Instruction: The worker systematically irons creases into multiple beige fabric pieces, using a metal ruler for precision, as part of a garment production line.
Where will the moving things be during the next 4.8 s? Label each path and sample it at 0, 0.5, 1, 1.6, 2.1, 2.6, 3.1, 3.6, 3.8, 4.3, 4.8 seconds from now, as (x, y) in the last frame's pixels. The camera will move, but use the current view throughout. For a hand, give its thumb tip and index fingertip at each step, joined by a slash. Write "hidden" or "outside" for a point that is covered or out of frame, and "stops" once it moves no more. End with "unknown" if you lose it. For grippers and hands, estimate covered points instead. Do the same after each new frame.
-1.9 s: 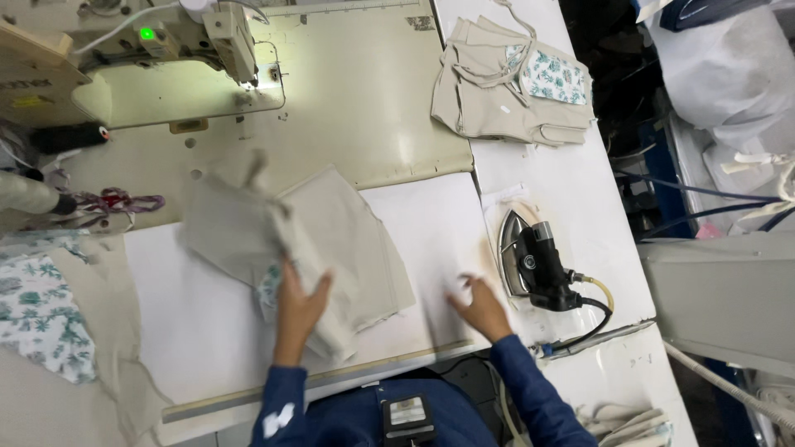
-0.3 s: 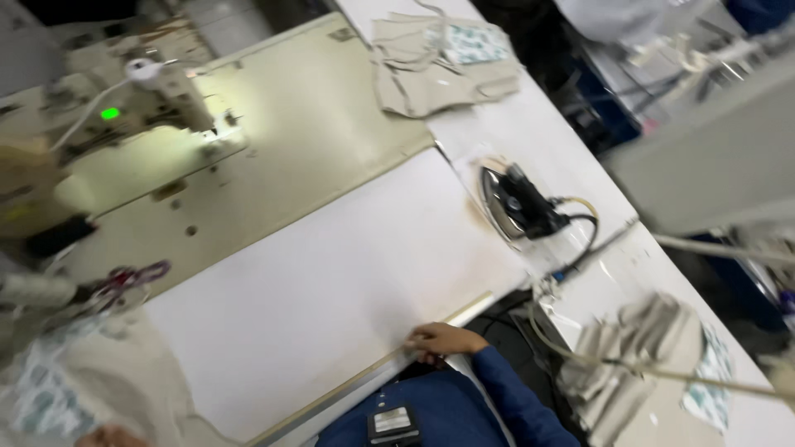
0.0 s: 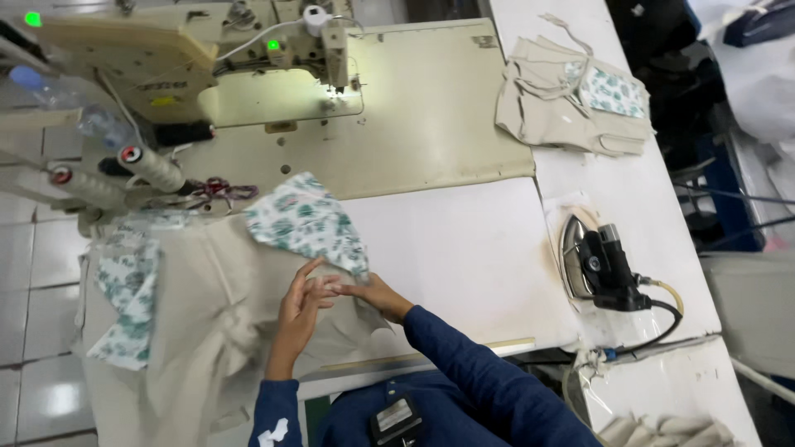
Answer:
black and silver steam iron: (596, 263) (596, 263) (596, 263) (596, 263) (596, 263) (596, 263) (596, 263) (596, 263) (596, 263) (601, 270) (560, 320)
long metal ruler: (410, 358) (410, 358) (410, 358) (410, 358) (445, 336) (459, 321) (395, 316) (399, 315) stops
beige shorts piece with floral pockets: (261, 292) (346, 292) (377, 187) (383, 255) (393, 256) stops
left hand: (322, 287)/(324, 266) (296, 365)/(300, 360) (108, 291)/(93, 286) (230, 397)/(234, 404) (421, 347)/(414, 342) (410, 330)/(399, 328) (398, 323)/(392, 308) (506, 313)/(504, 312) (505, 315)/(507, 315) (507, 314)/(511, 315) (480, 322)/(474, 316)
right hand: (341, 289)/(338, 272) (470, 274)/(457, 266) (589, 167)/(591, 135) (517, 296)/(529, 286) (507, 330)/(504, 323) (501, 314)/(500, 312) (511, 310)/(507, 302) (516, 320)/(517, 307) (525, 313)/(519, 303) (600, 238)/(592, 260) (541, 337)/(550, 330)

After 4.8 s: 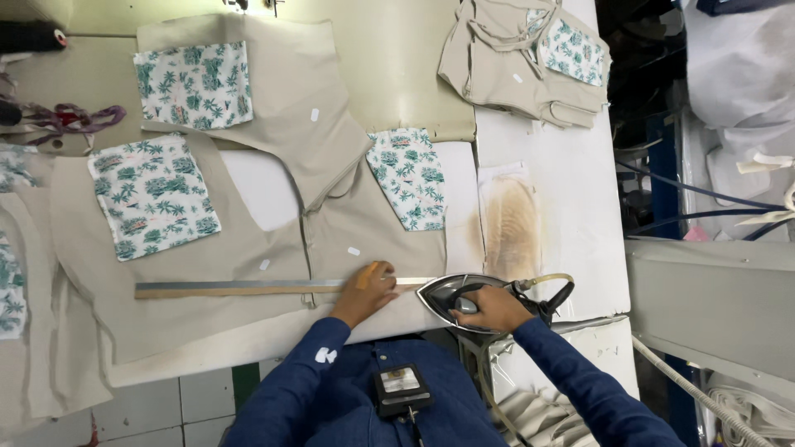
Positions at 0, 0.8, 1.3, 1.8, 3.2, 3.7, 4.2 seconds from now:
black and silver steam iron: (466, 302) (403, 313) (389, 317) (346, 315) (226, 338) (173, 344) (166, 347)
long metal ruler: (298, 288) (295, 289) (293, 290) (286, 291) (276, 297) stops
left hand: (395, 293)/(389, 287) (311, 304)/(315, 296) (315, 292)/(316, 293) (312, 287)/(312, 289) (195, 328)/(183, 330) (128, 342)/(126, 345) (124, 350)/(120, 343)
right hand: (447, 315)/(461, 307) (386, 321)/(405, 318) (370, 323)/(390, 321) (322, 328)/(345, 316) (198, 356)/(236, 339) (146, 370)/(191, 347) (146, 376)/(180, 342)

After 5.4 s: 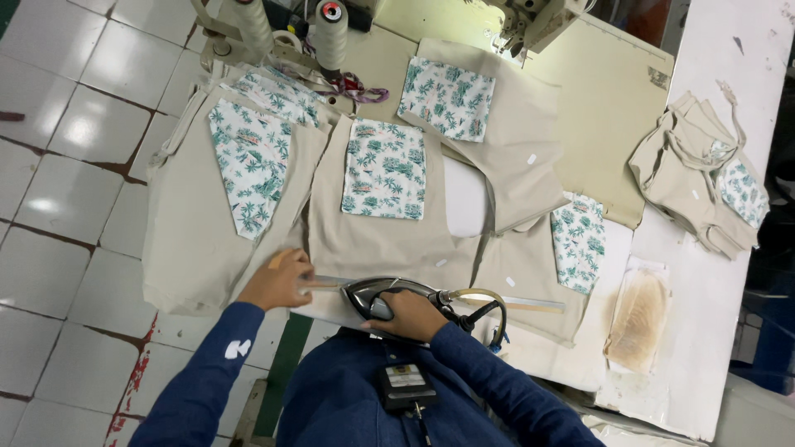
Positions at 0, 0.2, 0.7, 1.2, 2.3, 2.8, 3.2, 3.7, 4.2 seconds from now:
black and silver steam iron: (391, 307) (384, 308) (331, 292) (330, 283) (344, 298) (324, 293) (468, 321) (641, 355) (666, 332)
long metal ruler: (432, 294) (434, 294) (433, 291) (433, 291) (433, 291) (433, 291) (448, 293) (570, 293) outside
left hand: (310, 293)/(306, 278) (313, 289)/(302, 289) (268, 265)/(274, 257) (242, 281)/(249, 270) (287, 281)/(282, 278) (206, 308)/(204, 300) (401, 270)/(405, 262) (458, 306)/(460, 288) (427, 229)/(431, 220)
right hand: (363, 326)/(382, 308) (356, 335)/(372, 310) (303, 316)/(327, 303) (294, 293)/(319, 286) (304, 311)/(330, 299) (284, 312)/(312, 299) (438, 318)/(448, 310) (655, 323)/(640, 343) (594, 221)/(626, 208)

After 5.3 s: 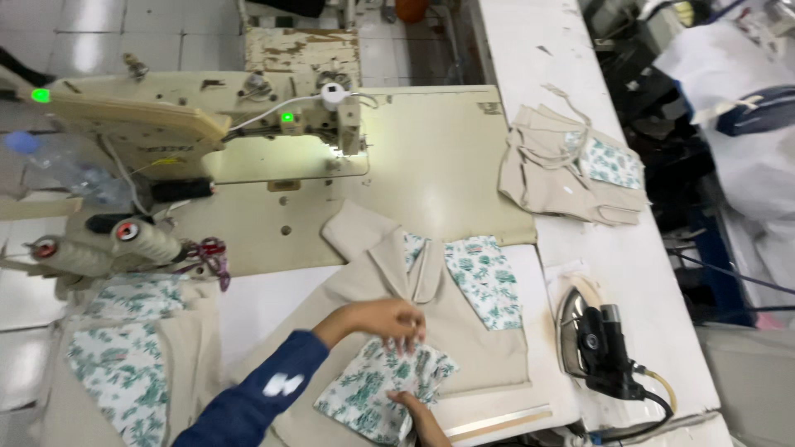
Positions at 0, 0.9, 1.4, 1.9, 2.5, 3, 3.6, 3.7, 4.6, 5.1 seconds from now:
long metal ruler: (478, 427) (478, 427) (478, 427) (478, 427) outside outside (461, 428) (470, 424) (503, 405) (505, 409)
beige shorts piece with floral pockets: (404, 329) (394, 416) (364, 276) (360, 285) (366, 337) stops
left hand: (427, 329)/(421, 335) outside (308, 314)/(282, 294) (235, 356)/(236, 362) (325, 414)/(309, 393) (342, 424)/(326, 419) (412, 395)/(406, 387) (460, 406)/(454, 392) (508, 387)/(511, 388) (506, 385)/(511, 388)
right hand: (399, 393)/(390, 391) (603, 383)/(587, 361) (473, 267)/(484, 244) (489, 282)/(493, 290) (486, 412)/(485, 389) (433, 398)/(430, 394) (518, 381)/(515, 370) (517, 382)/(515, 373) (529, 384)/(518, 371) (596, 301)/(598, 310)

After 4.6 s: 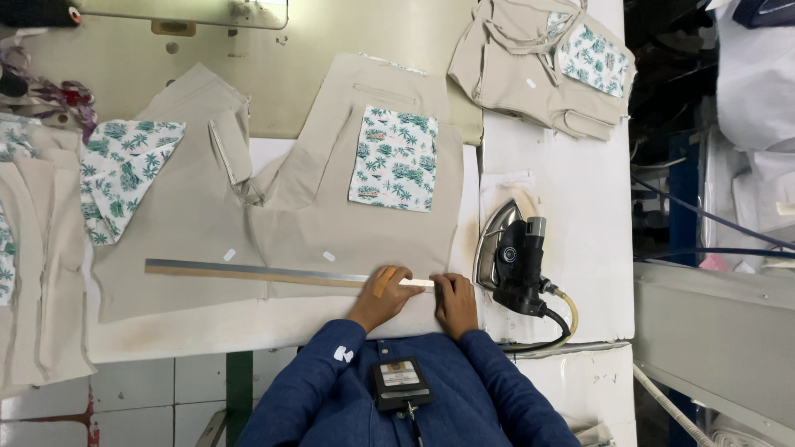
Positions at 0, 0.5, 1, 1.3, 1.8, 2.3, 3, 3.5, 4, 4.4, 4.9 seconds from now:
black and silver steam iron: (512, 258) (514, 260) (468, 317) (451, 316) (388, 314) (346, 318) (337, 313) (300, 306) (287, 306) (262, 312) (215, 316)
long metal ruler: (304, 277) (307, 277) (300, 282) (296, 277) (289, 279) (270, 286) (251, 280) stops
left hand: (413, 290)/(416, 292) (412, 288)/(417, 292) (414, 289)/(415, 288) (384, 287)/(378, 284) (325, 288)/(313, 284) (264, 281)/(262, 272) (281, 292)/(279, 290) (269, 292)/(263, 293) (249, 295)/(245, 288) (234, 294)/(223, 290) (198, 300)/(186, 299)
right hand: (442, 292)/(433, 278) (531, 215)/(535, 229) (449, 323)/(464, 316) (428, 327)/(443, 317) (362, 328)/(382, 321) (317, 324)/(336, 315) (313, 324)/(332, 315) (269, 324)/(293, 309) (260, 323)/(286, 310) (235, 325)/(263, 310) (187, 331)/(220, 316)

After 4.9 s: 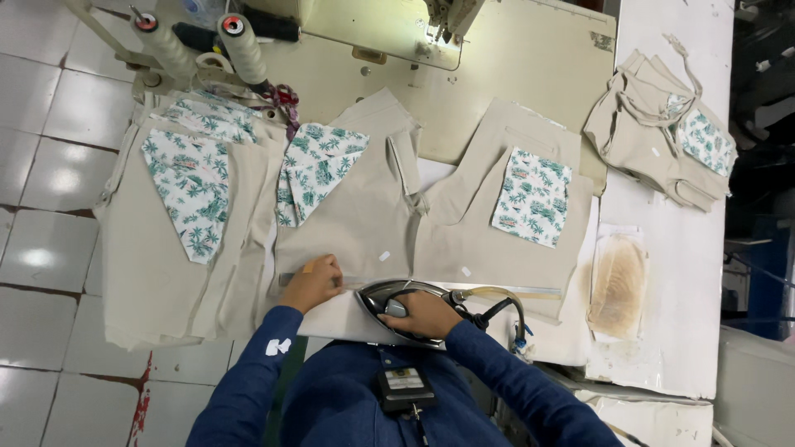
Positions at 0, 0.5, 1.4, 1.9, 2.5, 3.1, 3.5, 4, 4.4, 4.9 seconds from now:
black and silver steam iron: (407, 309) (361, 303) (315, 295) (283, 297) (539, 348) (622, 293) stops
long metal ruler: (419, 286) (416, 285) (416, 286) (416, 286) (421, 287) (419, 317) hidden hidden hidden (501, 337)
beige shorts piece with floral pockets: (419, 223) (419, 223) (419, 223) (419, 223) (419, 223) (419, 223) (414, 222) (429, 195) (448, 171) (395, 218)
left hand: (346, 291)/(337, 289) (290, 287)/(282, 285) (214, 295)/(216, 287) (178, 328)/(183, 317) (405, 287)/(405, 281) (406, 317)/(408, 301) (343, 168)/(346, 138) (381, 120)/(378, 104) (349, 89)/(335, 80) (437, 287)/(423, 277)
right hand: (374, 318)/(390, 310) (328, 311)/(347, 305) (273, 308)/(296, 288) (237, 314)/(267, 302) (537, 322)/(539, 338) (635, 257)/(656, 265) (527, 178)/(534, 156) (521, 141)/(536, 108) (545, 184)/(524, 177) (435, 307)/(435, 305)

